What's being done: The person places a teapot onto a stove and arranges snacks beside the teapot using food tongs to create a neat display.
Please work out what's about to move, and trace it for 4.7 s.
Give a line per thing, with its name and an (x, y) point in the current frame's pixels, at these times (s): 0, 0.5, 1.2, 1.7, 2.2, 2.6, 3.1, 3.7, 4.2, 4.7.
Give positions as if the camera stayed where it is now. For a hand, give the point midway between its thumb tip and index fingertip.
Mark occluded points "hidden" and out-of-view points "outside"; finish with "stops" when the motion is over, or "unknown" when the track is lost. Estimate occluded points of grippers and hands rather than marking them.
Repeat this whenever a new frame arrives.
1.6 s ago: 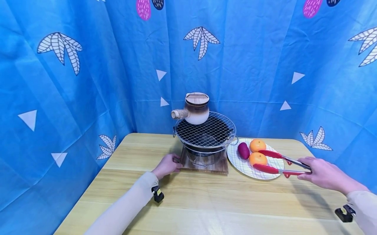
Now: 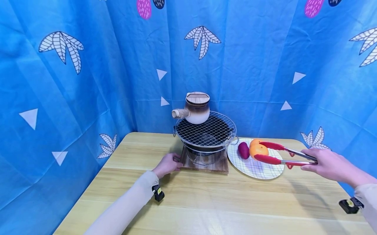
red-tipped metal tongs: (285, 163) (285, 153) (281, 142) (276, 133) (268, 127) (259, 125) (251, 123) (245, 122) (242, 121) (240, 121)
orange mandarin: (259, 151) (257, 144) (253, 133) (248, 126) (241, 121) (234, 119) (227, 118) (222, 117) (221, 116) (219, 116)
right hand: (299, 161) (299, 152) (296, 139) (291, 130) (281, 124) (271, 122) (262, 121) (256, 119) (253, 117) (252, 118)

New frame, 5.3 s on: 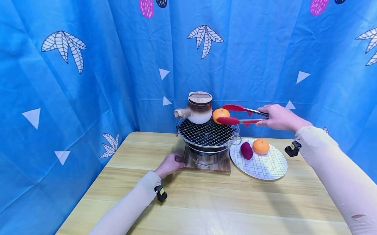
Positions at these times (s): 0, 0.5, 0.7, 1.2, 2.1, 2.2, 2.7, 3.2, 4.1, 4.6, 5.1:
red-tipped metal tongs: (243, 121) (249, 123) (253, 125) (267, 132) (279, 141) (280, 142) (283, 146) (284, 150) (284, 154) stops
right hand: (255, 118) (261, 120) (266, 122) (280, 128) (294, 139) (295, 140) (297, 144) (297, 149) (298, 154) stops

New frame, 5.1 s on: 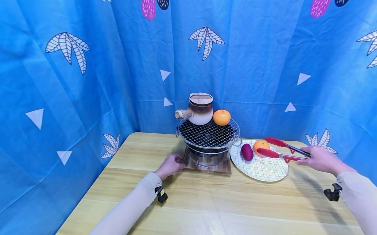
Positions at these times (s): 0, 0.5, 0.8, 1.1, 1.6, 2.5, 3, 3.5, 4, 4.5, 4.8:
red-tipped metal tongs: (283, 156) (282, 157) (282, 157) (282, 157) (282, 157) (285, 152) (287, 148) (286, 144) (285, 141) (282, 138) (280, 136)
orange mandarin: (262, 147) (262, 147) (261, 147) (261, 147) (262, 147) (263, 142) (263, 137) (261, 134) (259, 131) (255, 129) (252, 126)
right hand: (297, 157) (296, 158) (295, 158) (295, 158) (295, 159) (300, 153) (301, 149) (300, 145) (299, 140) (297, 137) (295, 134)

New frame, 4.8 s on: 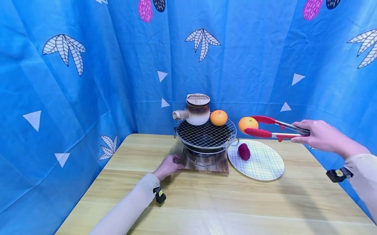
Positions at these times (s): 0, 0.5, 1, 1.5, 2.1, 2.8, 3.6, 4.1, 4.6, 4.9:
red-tipped metal tongs: (276, 135) (271, 132) (263, 132) (258, 132) (256, 134) (251, 135) (247, 135) (246, 135) (240, 135) (236, 135)
orange mandarin: (248, 125) (243, 123) (235, 124) (231, 125) (228, 127) (223, 128) (219, 128) (218, 128) (213, 128) (209, 128)
right hand: (290, 133) (285, 129) (276, 129) (270, 129) (268, 131) (263, 131) (259, 131) (258, 131) (252, 131) (247, 130)

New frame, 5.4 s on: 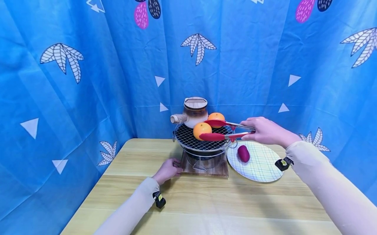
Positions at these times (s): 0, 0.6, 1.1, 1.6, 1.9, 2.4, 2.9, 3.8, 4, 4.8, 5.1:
red-tipped metal tongs: (229, 137) (227, 137) (230, 137) (242, 138) (252, 139) (265, 143) (269, 151) (265, 160) (264, 160) stops
right hand: (239, 132) (237, 133) (242, 132) (255, 133) (264, 136) (278, 142) (280, 150) (278, 160) (276, 161) (272, 162) (272, 161)

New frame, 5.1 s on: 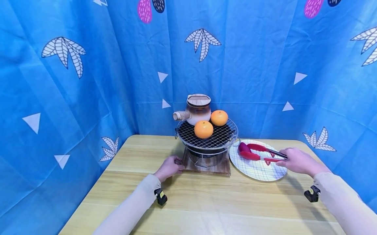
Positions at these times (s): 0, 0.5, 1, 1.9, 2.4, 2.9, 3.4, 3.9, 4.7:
red-tipped metal tongs: (264, 159) (265, 159) (270, 157) (282, 151) (284, 148) (286, 145) (284, 142) (278, 139) (259, 138)
small purple sweet potato: (244, 149) (244, 149) (247, 147) (257, 142) (257, 137) (256, 132) (253, 129) (246, 127) (228, 129)
right hand: (275, 161) (277, 160) (281, 159) (296, 153) (299, 149) (303, 144) (301, 142) (293, 139) (273, 135)

